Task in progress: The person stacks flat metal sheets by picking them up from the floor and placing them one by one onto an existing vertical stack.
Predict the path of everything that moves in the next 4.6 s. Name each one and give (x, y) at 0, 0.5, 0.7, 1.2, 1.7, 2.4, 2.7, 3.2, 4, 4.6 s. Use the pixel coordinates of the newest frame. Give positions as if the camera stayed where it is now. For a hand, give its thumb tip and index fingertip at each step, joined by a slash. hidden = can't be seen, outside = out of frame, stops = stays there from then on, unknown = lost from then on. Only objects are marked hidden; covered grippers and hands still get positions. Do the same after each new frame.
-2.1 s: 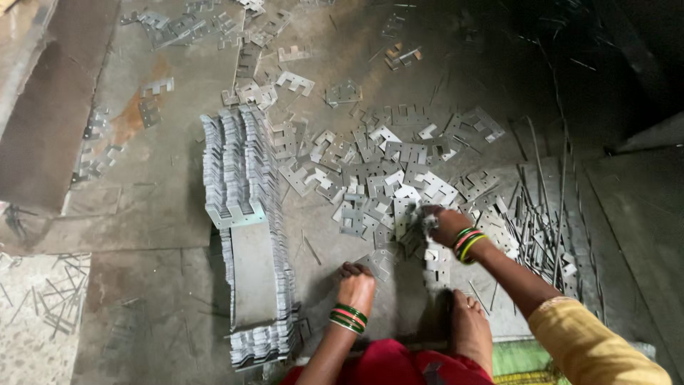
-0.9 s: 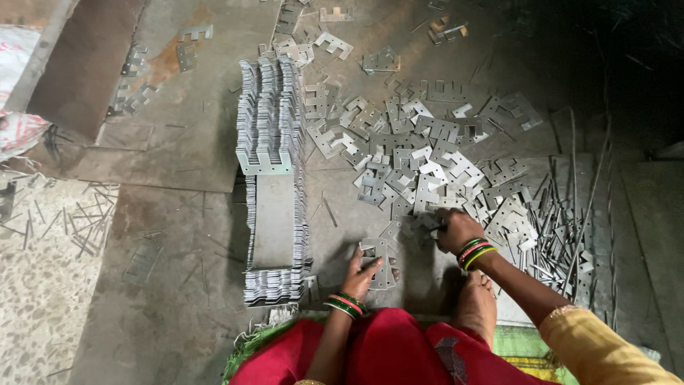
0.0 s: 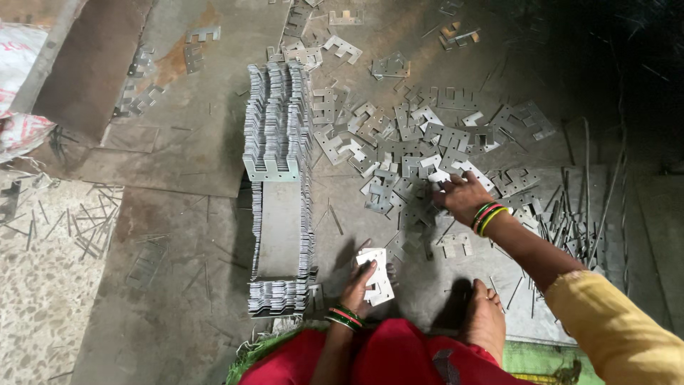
bundle of E-shaped metal sheets: (375, 276) (377, 278) (381, 278) (390, 275) (384, 272) (387, 277) (387, 278) (383, 278) (378, 274) (372, 281)
left hand: (374, 266)/(371, 251) (367, 263)/(373, 252) (367, 264)/(384, 260) (385, 262)/(387, 251) (377, 253)/(382, 247) (373, 251)/(395, 253) (371, 251)/(397, 255) (364, 252)/(389, 253) (359, 257)/(371, 253) (354, 256)/(376, 258)
right hand: (454, 202)/(437, 197) (446, 164)/(464, 161) (451, 162)/(473, 159) (453, 184)/(458, 181) (439, 188)/(437, 177) (458, 213)/(440, 207) (451, 234)/(430, 232) (444, 214)/(436, 205) (405, 239)/(400, 225) (416, 211)/(399, 209)

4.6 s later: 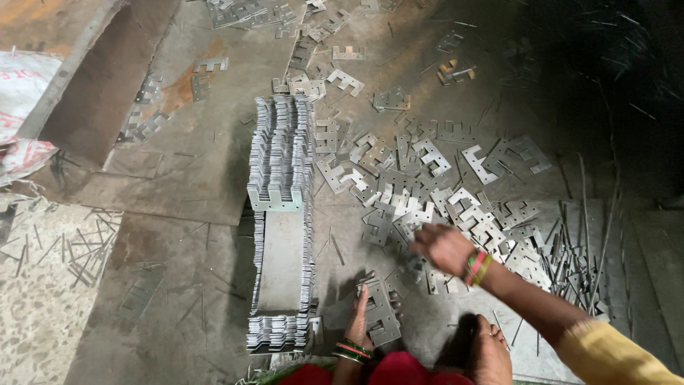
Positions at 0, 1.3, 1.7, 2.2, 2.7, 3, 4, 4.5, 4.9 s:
bundle of E-shaped metal sheets: (381, 312) (367, 306) (368, 306) (373, 306) (370, 307) (359, 311) (362, 314) stops
left hand: (362, 285)/(385, 287) (338, 288)/(371, 284) (340, 288)/(364, 280) (347, 287)/(371, 282) (346, 298)/(370, 298) (327, 299)/(357, 292) (338, 296)/(363, 292) (342, 294)/(363, 290) (342, 291)/(362, 285)
right hand: (425, 241)/(409, 238) (420, 229)/(423, 217) (435, 229)/(442, 216) (429, 241)/(435, 232) (378, 227)/(394, 207) (384, 239)/(394, 211) (433, 243)/(428, 240) (411, 285)/(391, 267) (410, 294)/(394, 265)

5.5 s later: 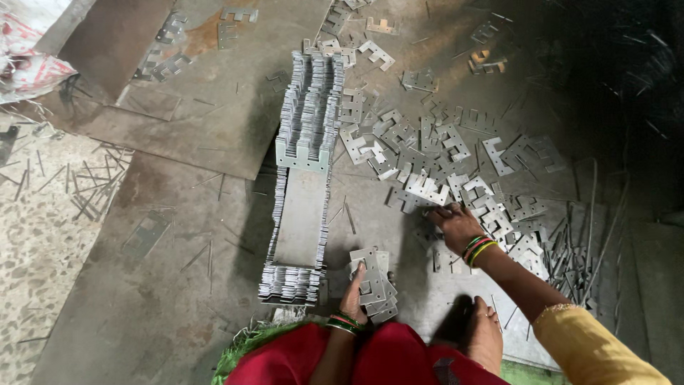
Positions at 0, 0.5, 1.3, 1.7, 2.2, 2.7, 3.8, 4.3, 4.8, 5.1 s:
bundle of E-shaped metal sheets: (373, 283) (381, 282) (379, 280) (377, 279) (376, 272) stops
E-shaped metal sheet: (451, 262) (451, 262) (431, 222) hidden hidden hidden hidden hidden hidden hidden
left hand: (360, 265)/(374, 265) (359, 262)/(379, 263) (366, 269)/(378, 267) (373, 272)/(388, 274) (364, 258)/(377, 256) (368, 261)/(379, 260) (359, 255)/(371, 255) (366, 264)/(376, 264) (364, 264)/(375, 261) (367, 262)/(374, 258)
right hand: (452, 230)/(427, 211) (435, 245)/(432, 228) (431, 232)/(426, 215) (424, 181)/(420, 159) (423, 242)/(413, 231) (441, 216)/(429, 209) (409, 238)/(397, 224) (405, 196)/(393, 169) (423, 205)/(419, 187) (426, 220)/(432, 198)

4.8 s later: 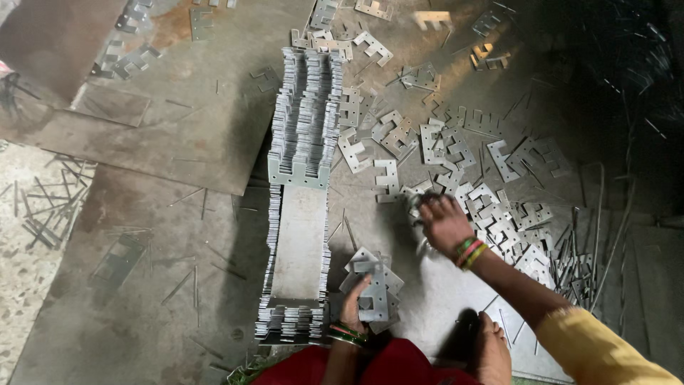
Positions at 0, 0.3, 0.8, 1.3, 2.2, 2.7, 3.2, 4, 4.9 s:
bundle of E-shaped metal sheets: (373, 289) (373, 288) (373, 291) (373, 287) (372, 287) (377, 296) (427, 307) (424, 299) (405, 295)
left hand: (362, 282)/(373, 278) (365, 281)/(372, 276) (365, 280)/(371, 274) (364, 280)/(372, 274) (356, 278)/(368, 275) (375, 286)/(383, 281) (411, 339)/(412, 302) (391, 284)/(395, 259) (365, 340)/(324, 334)
right hand: (425, 220)/(421, 201) (426, 233)/(433, 210) (431, 226)/(440, 200) (444, 230)/(437, 212) (437, 223)/(438, 211) (434, 305)/(416, 300) (429, 332)/(431, 284) (430, 321)/(443, 268) (417, 319)/(412, 279)

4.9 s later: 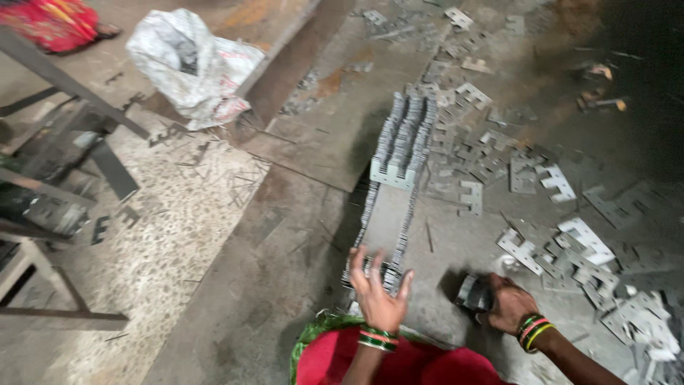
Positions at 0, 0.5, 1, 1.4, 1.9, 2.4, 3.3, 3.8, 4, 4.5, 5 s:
bundle of E-shaped metal sheets: (476, 293) (402, 203) (394, 193) (393, 175) hidden hidden hidden hidden hidden hidden hidden
bundle of E-shaped metal sheets: hidden hidden hidden hidden hidden hidden (466, 283) (464, 281) (450, 278) (445, 283) (457, 290)
left hand: (410, 272)/(380, 252) (403, 260)/(381, 249) (400, 258)/(378, 252) (401, 254)/(377, 248) (399, 248)/(377, 244) (418, 259)/(382, 235) (445, 265)/(472, 265) (433, 258)/(467, 267) (432, 262)/(457, 262) (422, 256)/(451, 264) (441, 264)/(460, 263)
right hand: (484, 318)/(485, 280) (405, 226)/(419, 195) (397, 214)/(395, 173) (399, 202)/(405, 161) (632, 245)/(654, 225) (557, 274)/(569, 245) (525, 275)/(515, 253) (502, 278)/(497, 254) (484, 257)/(500, 239) (496, 268)/(489, 248) (539, 251)/(542, 236)

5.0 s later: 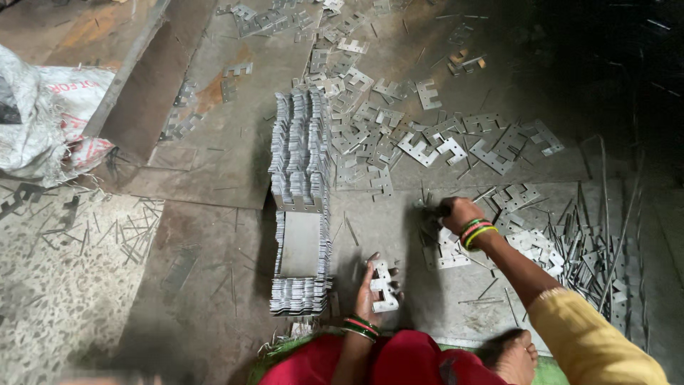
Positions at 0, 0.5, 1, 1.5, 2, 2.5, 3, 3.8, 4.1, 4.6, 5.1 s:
bundle of E-shaped metal sheets: (383, 286) (388, 269) (400, 269) (411, 272) (429, 282) (432, 275) (445, 272) (430, 269) (427, 271) (433, 270) (439, 270)
E-shaped metal sheet: hidden hidden hidden hidden (515, 195) (515, 195) (515, 195) (515, 195) (515, 195) (521, 193) (493, 227)
left hand: (361, 265)/(380, 257) (370, 254)/(397, 255) (372, 254)/(399, 253) (377, 250)/(412, 253) (413, 255)/(437, 262) (418, 246)/(444, 256) (419, 239)/(451, 244) (405, 239)/(442, 249) (407, 246)/(434, 251) (420, 246)/(439, 251) (419, 240)/(447, 247)
right hand: (443, 223)/(442, 208) (448, 227)/(450, 210) (459, 258)/(445, 238) (474, 232)/(462, 206) (507, 272)/(514, 260) (507, 231)/(483, 214) (518, 235)/(504, 217) (485, 246)/(502, 226) (498, 235)/(495, 229) (532, 206)/(515, 188) (503, 236)/(496, 227)

